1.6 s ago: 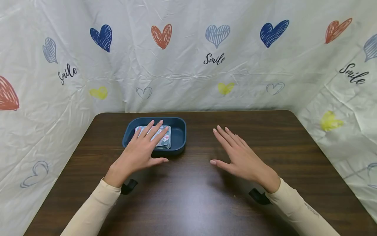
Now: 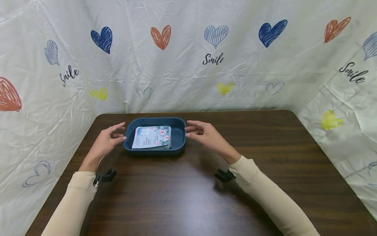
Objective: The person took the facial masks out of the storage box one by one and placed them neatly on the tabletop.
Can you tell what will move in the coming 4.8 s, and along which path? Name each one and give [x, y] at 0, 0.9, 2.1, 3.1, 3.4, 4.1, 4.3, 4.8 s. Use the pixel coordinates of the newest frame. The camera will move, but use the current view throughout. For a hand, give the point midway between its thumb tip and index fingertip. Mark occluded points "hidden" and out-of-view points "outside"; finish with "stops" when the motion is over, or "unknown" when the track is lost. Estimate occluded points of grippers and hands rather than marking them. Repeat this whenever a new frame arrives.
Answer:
blue floral facial mask packet: [152, 137] [152, 137] [148, 137] [147, 135] [150, 133] [178, 122] [185, 123] [198, 123]
right hand: [191, 129] [175, 125] [165, 130] [160, 129] [165, 126] [195, 117] [203, 118] [218, 121]

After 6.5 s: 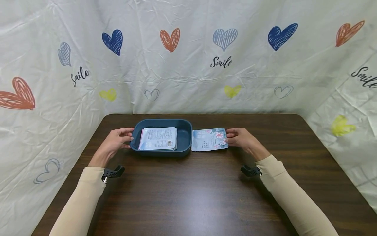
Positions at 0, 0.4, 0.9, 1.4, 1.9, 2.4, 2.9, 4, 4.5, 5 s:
pale blue text-printed facial mask packet: [158, 138] [158, 138] [158, 138] [158, 138] [158, 138] [158, 138] [158, 138] [155, 138] [155, 135] [162, 130]
right hand: [231, 136] [233, 130] [207, 122] [188, 123] [176, 129] [173, 131] [173, 132] [169, 134] [168, 132] [178, 126]

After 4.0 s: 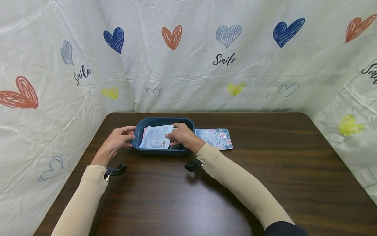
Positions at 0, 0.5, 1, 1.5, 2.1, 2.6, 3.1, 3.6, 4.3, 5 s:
pale blue text-printed facial mask packet: [157, 137] [157, 133] [164, 128] [177, 126] [194, 125] [211, 125] [229, 127] [241, 131] [251, 136] [251, 139]
right hand: [171, 133] [170, 131] [180, 125] [195, 123] [214, 121] [232, 122] [250, 126] [263, 130] [272, 135] [276, 135]

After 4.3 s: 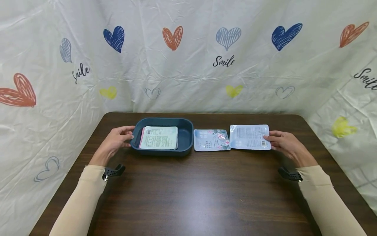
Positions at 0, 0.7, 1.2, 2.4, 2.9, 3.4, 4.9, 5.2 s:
right hand: [269, 136] [273, 136] [247, 128] [201, 120] [189, 120] [180, 122] [174, 129] [176, 128]

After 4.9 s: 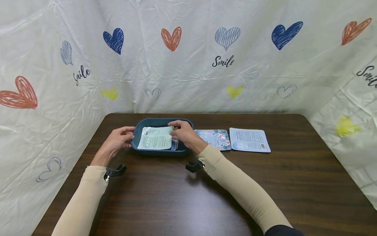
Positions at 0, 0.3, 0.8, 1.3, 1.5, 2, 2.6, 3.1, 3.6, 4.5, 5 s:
mint green facial mask packet: [156, 138] [156, 137] [154, 137] [154, 135] [155, 135] [160, 132] [171, 131] [183, 131] [195, 134] [210, 143] [217, 153]
right hand: [173, 129] [176, 128] [168, 133] [167, 134] [169, 132] [176, 128] [188, 127] [202, 128] [216, 131] [230, 140] [237, 149]

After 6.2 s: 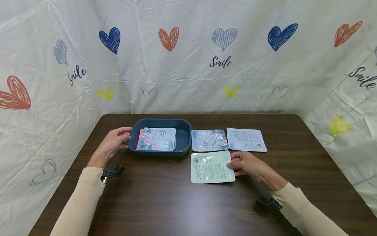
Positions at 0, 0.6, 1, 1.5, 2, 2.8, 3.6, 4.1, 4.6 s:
right hand: [231, 164] [235, 162] [234, 156] [216, 142] [198, 132] [177, 127] [171, 131] stops

